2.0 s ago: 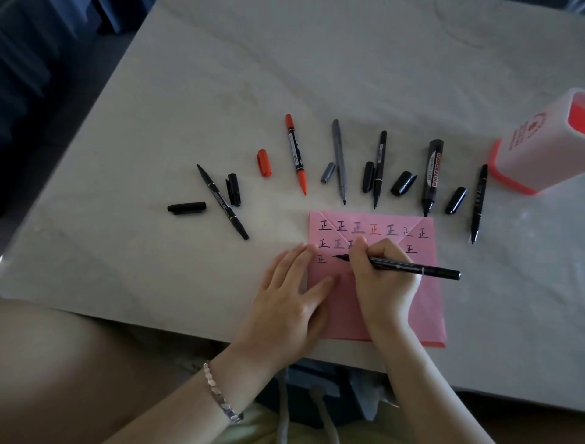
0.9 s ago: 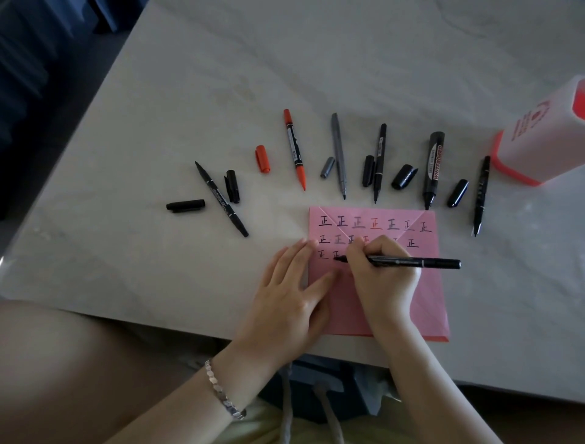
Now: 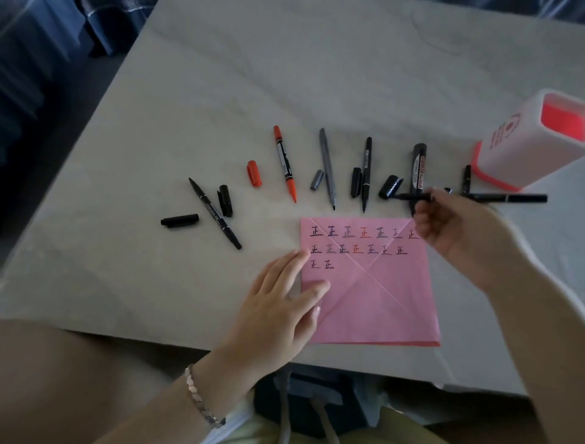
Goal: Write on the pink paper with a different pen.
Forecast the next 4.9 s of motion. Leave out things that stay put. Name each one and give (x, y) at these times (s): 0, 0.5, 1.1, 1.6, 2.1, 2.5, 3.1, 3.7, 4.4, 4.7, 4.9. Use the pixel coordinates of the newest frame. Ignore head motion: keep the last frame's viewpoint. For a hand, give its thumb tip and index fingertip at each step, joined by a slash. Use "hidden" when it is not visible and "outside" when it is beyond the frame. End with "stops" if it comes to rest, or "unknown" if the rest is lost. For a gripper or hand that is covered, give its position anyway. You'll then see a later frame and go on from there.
black twin-tip marker: (471, 198) (281, 157) (236, 195) stops
red twin-tip marker: (285, 164) (285, 164) (285, 165) (320, 131) (415, 267) (409, 270) (400, 269) (402, 269) (401, 269) (408, 269) (415, 269)
left hand: (314, 304)/(320, 286) (313, 302)/(323, 284) (315, 305)/(324, 286) (315, 305)/(323, 285) (321, 309)/(324, 283) (320, 306)/(329, 276) stops
right hand: (426, 188)/(425, 195) (264, 166)/(279, 160) (287, 163)/(303, 168) (309, 150)/(314, 167) (372, 248)/(369, 242) (364, 243)/(369, 268) (356, 243)/(363, 267) (360, 248)/(366, 271) (358, 248)/(364, 273) (366, 252)/(371, 274) (371, 247)/(376, 271)

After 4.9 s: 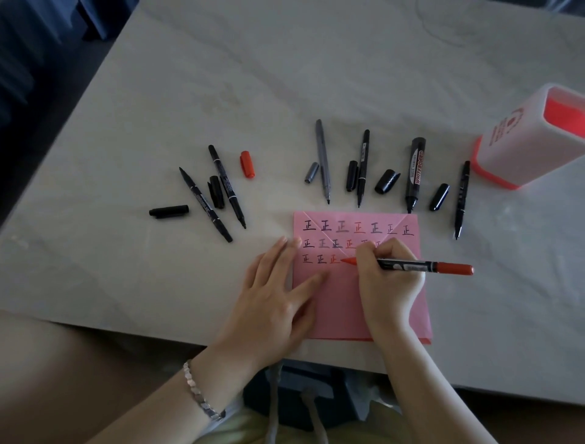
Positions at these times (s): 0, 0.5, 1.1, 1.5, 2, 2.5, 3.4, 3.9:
red twin-tip marker: (408, 265) (429, 136) (286, 163) (281, 166) stops
gray pen: (324, 161) (324, 161) (324, 161) (323, 159) (459, 162) (448, 272) (421, 267) (414, 269)
left hand: (313, 299)/(321, 267) (310, 297)/(320, 268) (309, 299)/(321, 270) (310, 298)/(321, 269) (310, 299)/(320, 270) (312, 298)/(317, 280) (325, 304)/(335, 270) (324, 302)/(336, 270)
right hand: (365, 242)/(369, 266) (379, 144)/(371, 157) (277, 166)/(298, 159) (335, 175)/(339, 178) (399, 201)/(401, 198) (390, 242)/(388, 242) (368, 233)/(370, 257) (366, 240)/(380, 264)

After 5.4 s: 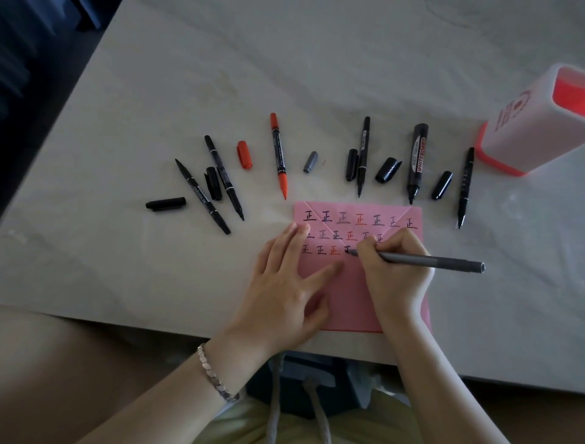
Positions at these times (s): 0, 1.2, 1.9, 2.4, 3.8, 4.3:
gray pen: (416, 260) (393, 121) (329, 147) stops
black twin-tip marker: (363, 157) (363, 157) (363, 156) (367, 144) (482, 259) (430, 259)
left hand: (323, 294)/(336, 260) (323, 292)/(333, 261) (323, 292)/(333, 260) (323, 293)/(333, 260) (362, 265)/(349, 218) (355, 279)/(349, 240)
right hand: (366, 235)/(380, 257) (367, 129)/(364, 149) (369, 157)/(377, 167) (362, 156)/(381, 167) (429, 238)/(429, 235) (389, 224)/(392, 256)

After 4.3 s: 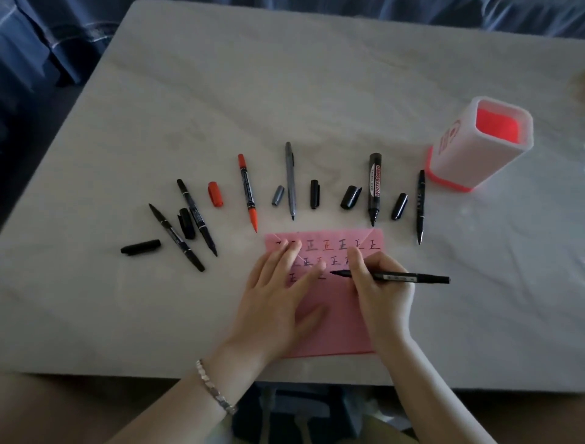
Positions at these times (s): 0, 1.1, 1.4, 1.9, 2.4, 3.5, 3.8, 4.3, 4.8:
black twin-tip marker: (391, 276) (389, 279) (389, 279) (389, 280) (397, 280) (330, 188) stops
thick black whiteboard marker: (375, 189) (375, 189) (375, 189) (375, 189) (375, 189) (375, 189) (369, 188) (396, 156) (417, 260)
left hand: (327, 302)/(319, 264) (328, 299)/(303, 253) stops
right hand: (352, 247)/(357, 277) (355, 256)/(358, 284) (357, 259)/(358, 284) (354, 259)/(359, 286) (365, 261)/(371, 288) (318, 188)/(341, 196) (382, 180)/(389, 192) (386, 162)/(394, 174) (386, 254)/(380, 246)

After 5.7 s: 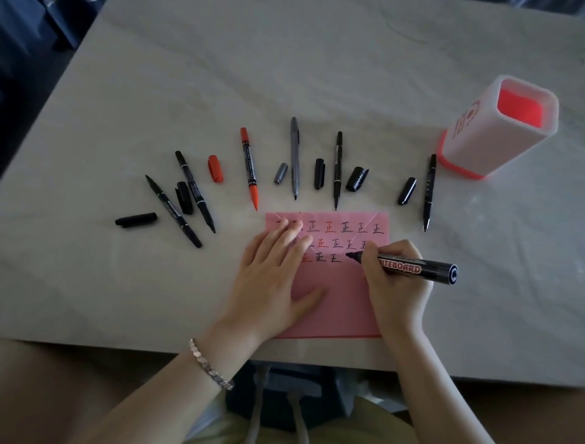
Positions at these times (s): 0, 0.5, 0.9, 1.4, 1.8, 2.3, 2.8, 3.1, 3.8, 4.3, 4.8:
thick black whiteboard marker: (404, 265) (408, 264) (408, 265) (409, 266) (407, 266) (416, 268) (462, 218) (414, 180) (404, 173) stops
black twin-tip marker: (430, 192) (430, 192) (430, 192) (430, 192) (430, 192) (430, 192) (430, 192) (430, 192) (432, 191) (503, 191) (504, 271)
pink paper with written characters: (329, 273) (329, 273) (329, 273) (329, 273) (329, 273) (329, 273) (329, 273) (329, 273) (329, 273) (331, 273) (315, 270)
left hand: (327, 283)/(307, 237) (327, 282)/(307, 237) (327, 282)/(307, 237) (328, 280)/(308, 237) (327, 281)/(307, 236) (327, 282)/(306, 236) (327, 282)/(307, 237) (327, 282)/(307, 239) (326, 285)/(306, 241) (351, 282)/(330, 232) (366, 275)/(343, 210)
right hand: (365, 243)/(373, 262) (373, 242)/(378, 261) (375, 246)/(380, 265) (376, 244)/(380, 262) (374, 245)/(378, 264) (387, 248)/(390, 268) (442, 188)/(424, 225) (390, 162)/(401, 181) (432, 192)/(450, 211) (458, 206)/(459, 212) (443, 242)/(442, 246)

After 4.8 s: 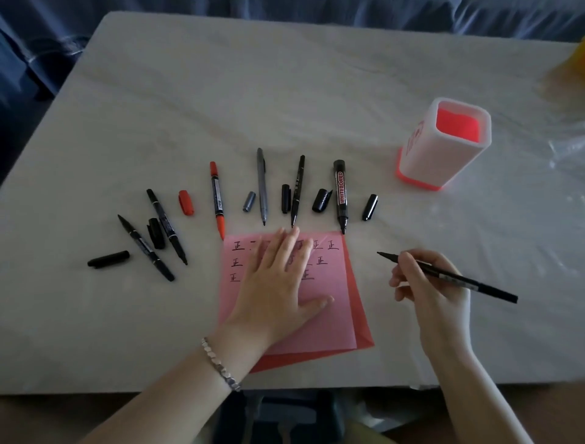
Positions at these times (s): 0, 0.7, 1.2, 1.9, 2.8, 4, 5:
black twin-tip marker: (448, 276) (409, 302) (413, 301) (401, 295) (402, 263) (389, 278) (396, 278)
pink paper with written characters: (286, 292) (294, 295) (305, 296) (301, 289) stops
left hand: (334, 292)/(310, 231) (308, 333)/(268, 257) (311, 368)/(299, 291) (286, 280)/(272, 238) (341, 324)/(342, 281) stops
right hand: (401, 253)/(399, 258) (379, 273)/(377, 266) (380, 269)/(378, 264) (369, 267)/(365, 260) (367, 235)/(362, 256) (357, 258)/(365, 282) (362, 259)/(372, 284)

